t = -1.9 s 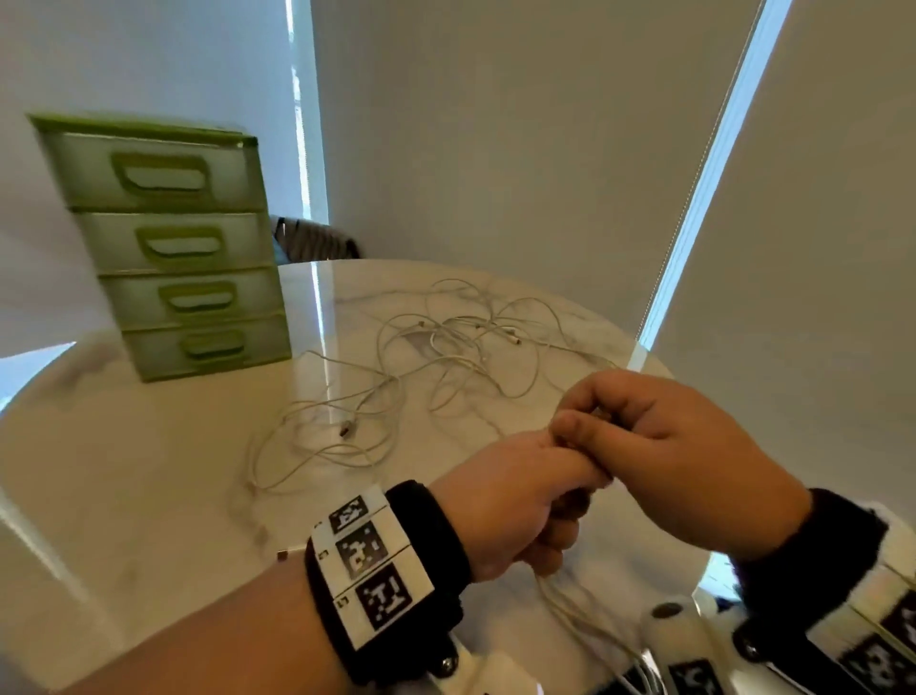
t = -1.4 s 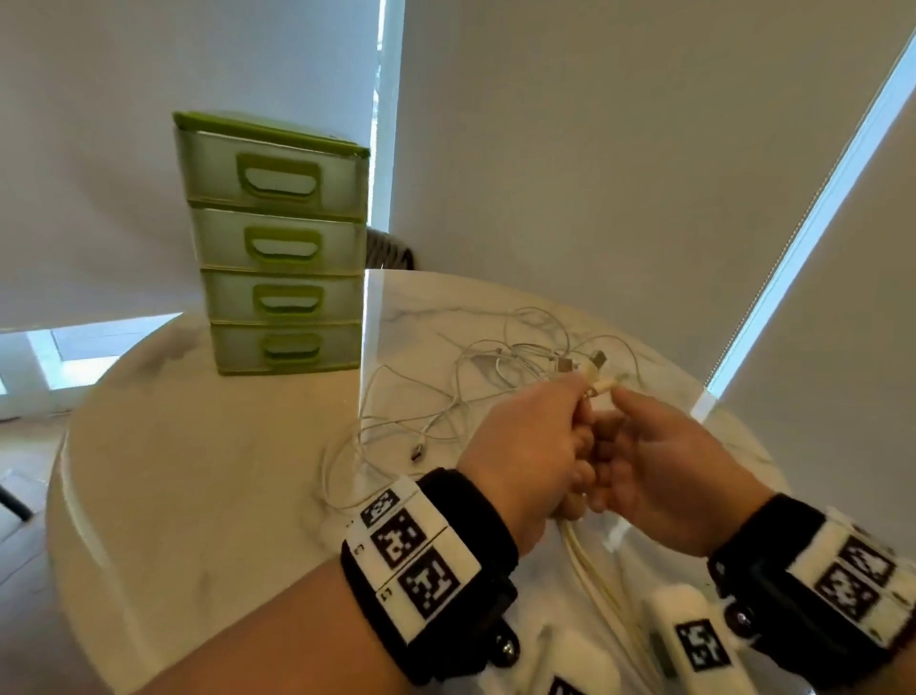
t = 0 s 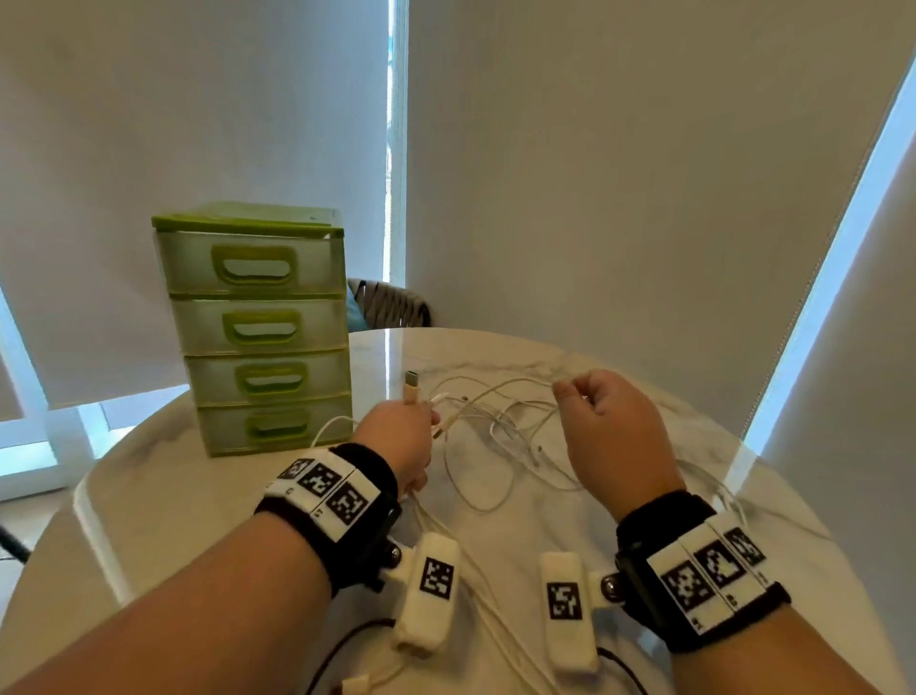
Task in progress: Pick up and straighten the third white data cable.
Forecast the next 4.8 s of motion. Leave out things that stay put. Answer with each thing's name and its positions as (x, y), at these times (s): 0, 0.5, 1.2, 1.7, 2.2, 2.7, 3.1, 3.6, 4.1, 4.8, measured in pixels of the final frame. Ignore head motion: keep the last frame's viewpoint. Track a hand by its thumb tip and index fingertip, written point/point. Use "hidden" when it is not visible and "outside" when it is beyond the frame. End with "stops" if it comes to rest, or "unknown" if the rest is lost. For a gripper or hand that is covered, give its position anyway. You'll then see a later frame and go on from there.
bunch of white data cables: (475, 585) (447, 528) (420, 499) (416, 555) (433, 547) (425, 555) (430, 558) (432, 553) (438, 508) (454, 550)
white data cable: (522, 381) (507, 403) (490, 430) (544, 478) (549, 520) (546, 530) (560, 512) (475, 552) (482, 405) (544, 376)
left hand: (426, 418)/(433, 423) (416, 390)/(442, 402) (361, 329)/(360, 356) (464, 413)/(462, 433) (446, 445)/(438, 436) (472, 453)/(450, 449) (485, 440)/(473, 454) (456, 459)/(450, 442) (417, 394)/(386, 394) (489, 443)/(496, 444)
right hand: (565, 375)/(560, 400) (457, 440)/(437, 448) (535, 417)/(535, 438) (497, 418)/(506, 442) (519, 425)/(481, 387) (490, 449)/(493, 443) (503, 444)/(520, 422) (481, 463)/(501, 415) (506, 448)/(495, 463) (617, 377)/(600, 375)

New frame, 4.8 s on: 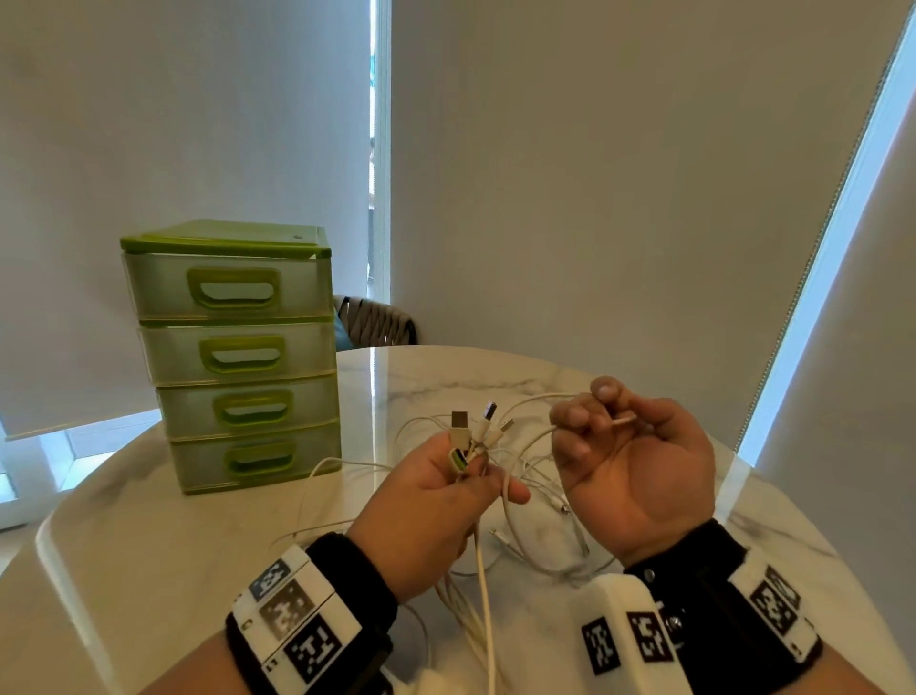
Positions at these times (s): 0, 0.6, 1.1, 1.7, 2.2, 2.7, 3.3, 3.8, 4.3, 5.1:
bunch of white data cables: (458, 595) (454, 592) (490, 653) outside outside outside outside outside outside outside
white data cable: (544, 398) (538, 350) (869, 463) hidden hidden hidden hidden hidden hidden hidden
left hand: (491, 474)/(499, 475) (463, 426)/(475, 417) (474, 428)/(509, 473) outside (771, 501)/(762, 539) outside outside outside outside (689, 534)/(742, 605)
right hand: (625, 402)/(607, 400) (478, 462)/(466, 455) outside outside outside outside outside outside outside/(854, 616) outside

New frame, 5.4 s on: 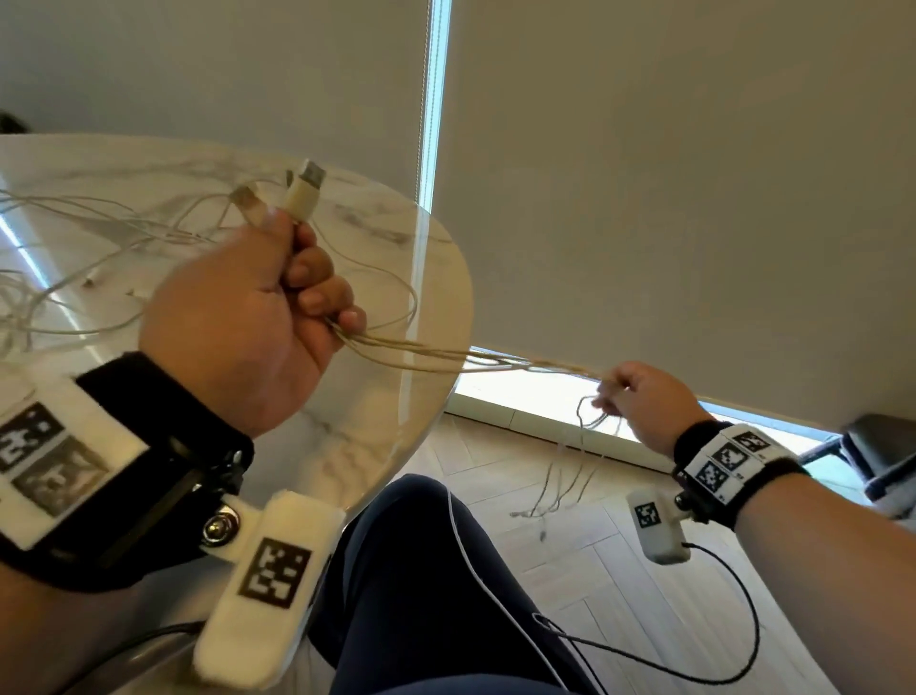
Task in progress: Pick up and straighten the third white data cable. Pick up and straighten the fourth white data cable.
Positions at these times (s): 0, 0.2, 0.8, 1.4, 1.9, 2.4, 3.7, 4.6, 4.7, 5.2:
bunch of white data cables: (458, 358) (454, 380) (347, 461) outside (59, 361) (50, 351) (27, 344) (20, 345) (13, 342) (6, 340)
white data cable: (106, 211) (106, 211) (106, 211) (106, 211) (106, 211) (154, 217) (131, 205) (150, 196) (143, 189) (113, 96)
left hand: (273, 201)/(295, 231) (300, 225)/(322, 254) (402, 285)/(393, 317) outside outside outside outside outside stops
right hand: (599, 396)/(595, 406) (601, 434)/(593, 447) (345, 210)/(313, 222) (35, 360)/outside (255, 123)/(236, 119) (232, 236)/(239, 256) (206, 233)/(215, 249) (197, 261)/(227, 266) (207, 259)/(229, 267) (193, 167)/(190, 171)

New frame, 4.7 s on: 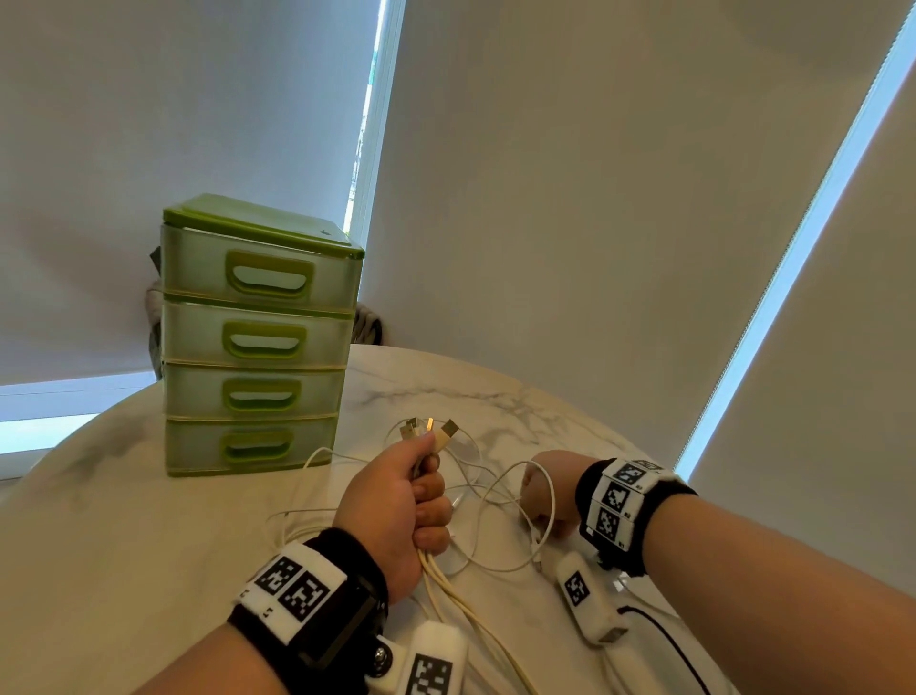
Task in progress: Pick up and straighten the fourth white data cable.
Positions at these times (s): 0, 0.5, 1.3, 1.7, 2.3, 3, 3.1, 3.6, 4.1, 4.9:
bunch of white data cables: (447, 590) (442, 585) (444, 587) (471, 588) (484, 580) (461, 559) (458, 558) (452, 586) (454, 592) (475, 631)
white data cable: (538, 470) (567, 421) (588, 299) (601, 518) (552, 552) (517, 478) (512, 430) (548, 376) (587, 379) (528, 578)
left hand: (431, 433)/(429, 466) (431, 434)/(429, 467) (437, 448)/(418, 466) (443, 414)/(431, 437) (428, 398)/(440, 408) (376, 373)/(394, 394) (377, 379)/(393, 398) (417, 415)/(422, 426) (422, 415)/(442, 419) (477, 471)/(488, 465)
right hand: (530, 514)/(540, 525) (552, 443)/(548, 444) (772, 77)/(760, 42) (636, 390)/(587, 423) (471, 415)/(486, 376) (504, 436)/(498, 435) (530, 395)/(526, 395) (617, 284)/(607, 296) (616, 270)/(630, 268) (538, 382)/(525, 412)

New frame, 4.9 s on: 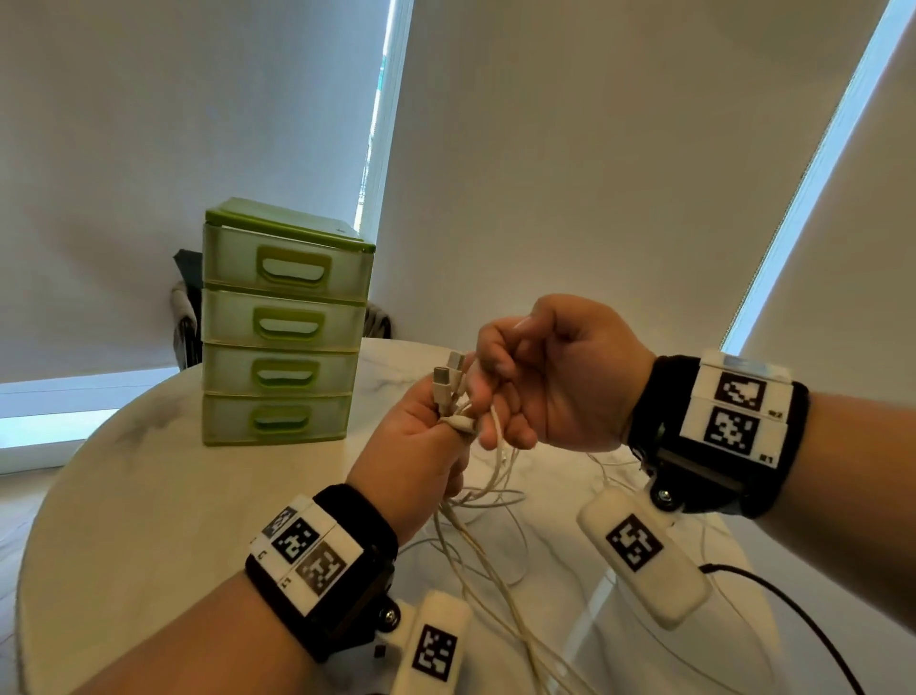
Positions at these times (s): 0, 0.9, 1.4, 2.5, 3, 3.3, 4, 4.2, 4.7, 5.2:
bunch of white data cables: (469, 552) (462, 523) (455, 546) outside outside outside outside outside outside outside
white data cable: (498, 466) (531, 413) (598, 342) hidden hidden hidden hidden hidden hidden hidden
left hand: (472, 427)/(481, 418) (462, 387)/(467, 378) (429, 395)/(440, 403) (904, 604)/outside (900, 595)/(900, 616) outside outside outside (853, 555)/(881, 607) (717, 514)/(721, 557)
right hand: (518, 343)/(508, 368) (587, 328)/(583, 339) (795, 281)/(800, 300) outside outside outside outside outside outside outside

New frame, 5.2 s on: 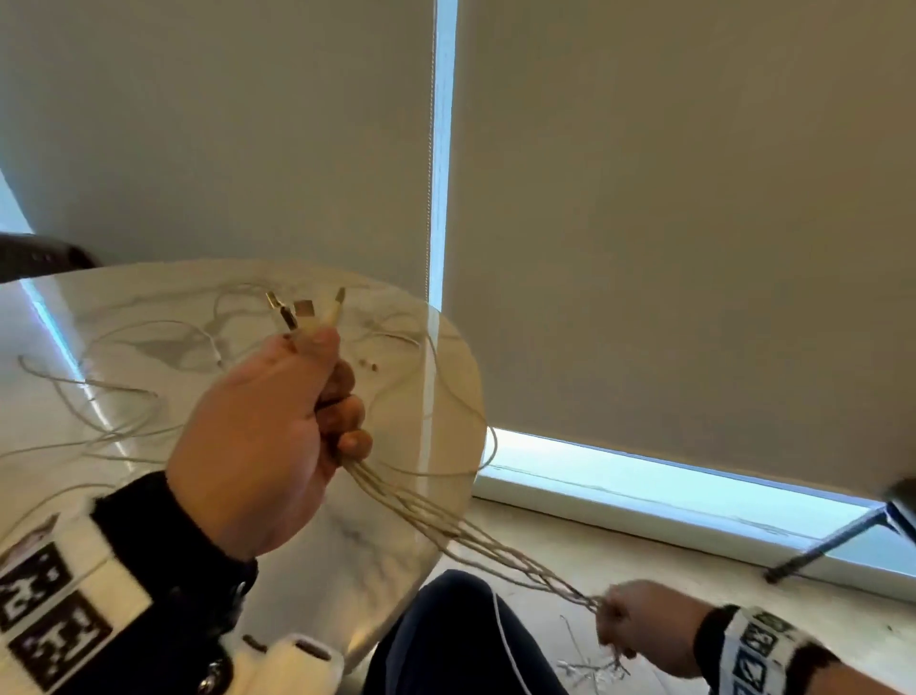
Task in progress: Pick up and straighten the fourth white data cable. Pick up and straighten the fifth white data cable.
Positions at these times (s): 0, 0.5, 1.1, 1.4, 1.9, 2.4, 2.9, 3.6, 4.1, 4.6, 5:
bunch of white data cables: (451, 527) (215, 509) (165, 495) (161, 497) (149, 484) (167, 472) (149, 479) (162, 466) (169, 467) (139, 449) (112, 466)
white data cable: (283, 327) (283, 327) (264, 333) (204, 275) (112, 268) (180, 348) (187, 386) (159, 398) (175, 363) (181, 406) (147, 398)
left hand: (328, 325)/(320, 364) (44, 310)/(35, 348) (63, 342)/(57, 372) (60, 342)/(62, 362) (11, 340)/(17, 359) (64, 336)/(104, 335) (73, 331)/(116, 341) (67, 335)/(94, 341) (53, 338)/(79, 350) outside/(65, 314) outside
right hand: (606, 626)/(611, 649) (436, 381)/(475, 405) (312, 336)/(339, 326) (267, 271)/(277, 282) (138, 98)/(133, 119) (249, 328)/(243, 335) (156, 356)/(145, 351) (111, 353)/(109, 339) (148, 322)/(138, 328) (125, 356)/(126, 372) (154, 426)/(74, 403)

